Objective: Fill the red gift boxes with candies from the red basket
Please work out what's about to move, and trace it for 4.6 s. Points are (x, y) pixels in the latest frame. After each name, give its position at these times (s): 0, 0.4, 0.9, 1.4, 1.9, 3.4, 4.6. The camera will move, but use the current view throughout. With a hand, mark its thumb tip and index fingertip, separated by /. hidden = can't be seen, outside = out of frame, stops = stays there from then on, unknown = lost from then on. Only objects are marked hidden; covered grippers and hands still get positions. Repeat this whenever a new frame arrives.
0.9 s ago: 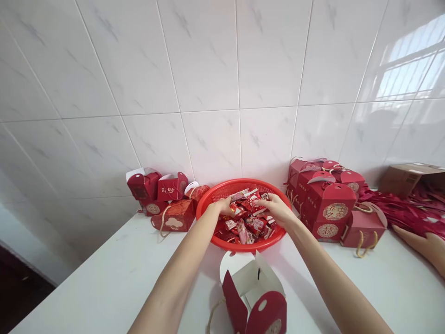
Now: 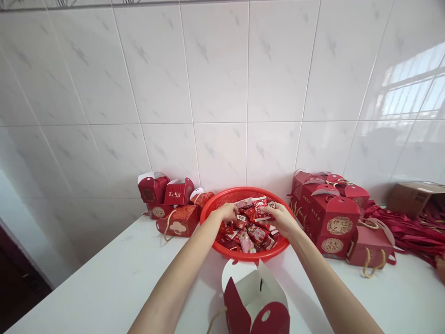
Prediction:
left hand: (235, 221)/(239, 220) (248, 217)/(248, 212) (246, 215)/(245, 211) (239, 219)/(241, 216) (236, 203)/(237, 209) (233, 207)/(235, 212) (247, 216)/(246, 219)

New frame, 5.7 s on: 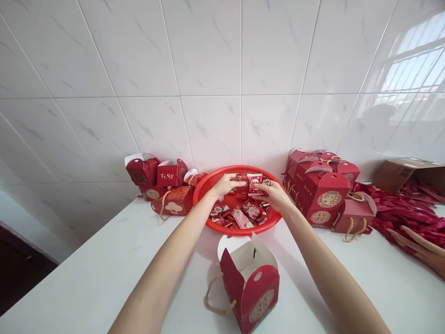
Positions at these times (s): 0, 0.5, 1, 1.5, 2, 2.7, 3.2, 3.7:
bunch of red and white wrapped candies: (254, 184) (252, 185) (253, 185) (259, 181) (260, 181) (260, 181) (260, 181) (262, 175)
left hand: (250, 184)/(248, 181) (248, 180)/(248, 176) (249, 177)/(246, 185) (250, 214)/(260, 208) (234, 190)/(238, 191) (251, 217)/(254, 209) (246, 214)/(249, 213) (253, 191)/(249, 187)
right hand: (253, 185)/(253, 182) (249, 187)/(250, 183) (252, 185)/(255, 181) (259, 181)/(262, 180) (258, 181)/(261, 179) (260, 181)/(261, 178) (259, 180)/(261, 177) (262, 173)/(266, 174)

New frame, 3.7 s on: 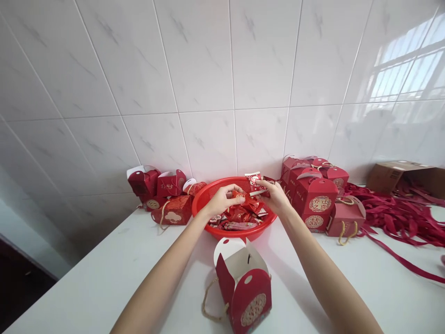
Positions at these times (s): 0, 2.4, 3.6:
red gift box with tan rope handles: (243, 286) (242, 299) (227, 317)
left hand: (247, 199)/(243, 195) (230, 278)/(241, 255) (222, 284)/(232, 259)
right hand: (254, 181)/(258, 183) (256, 298)/(250, 279) (244, 329)/outside

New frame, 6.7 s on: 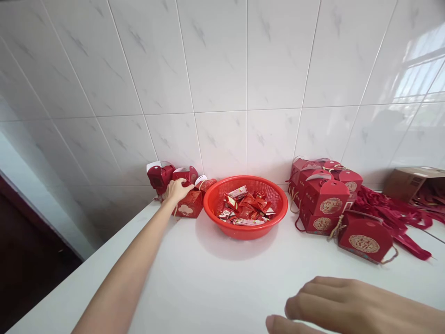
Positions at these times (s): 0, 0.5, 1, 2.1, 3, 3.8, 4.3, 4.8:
red gift box with dark red cord handles: (184, 177) (183, 175) (221, 234) (235, 290) (233, 279) (225, 282) (215, 284) (248, 271)
left hand: (191, 186)/(185, 183) (175, 168)/(179, 169) (198, 193)/(195, 203) (227, 272)/(213, 278) (238, 244)/(236, 259) (220, 261)/(235, 254) (182, 278)/(213, 252) (228, 252)/(239, 232)

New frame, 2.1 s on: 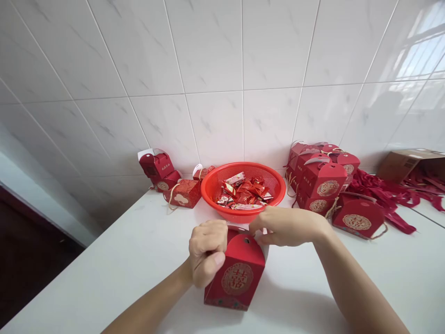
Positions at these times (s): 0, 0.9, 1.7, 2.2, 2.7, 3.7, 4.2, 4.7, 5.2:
red gift box with dark red cord handles: (235, 269) (233, 259) (225, 262) (216, 264) (247, 251) stops
pale pink wrapped candies: hidden hidden hidden hidden hidden (255, 182) (264, 171) (269, 167) (268, 180)
left hand: (227, 254)/(213, 260) (237, 227)/(235, 241) (220, 243)/(234, 237) (183, 260)/(213, 235) (227, 235)/(238, 216) (253, 198)/(253, 196) (253, 196)/(256, 178) (256, 199)/(261, 181) (259, 192)/(257, 171)
right hand: (263, 239)/(261, 247) (267, 225)/(266, 230) (238, 255)/(241, 248) (233, 288)/(238, 256) (261, 204)/(258, 197) (257, 174)/(254, 177) (261, 171)/(262, 174) (262, 174)/(263, 175) (256, 188)/(259, 184)

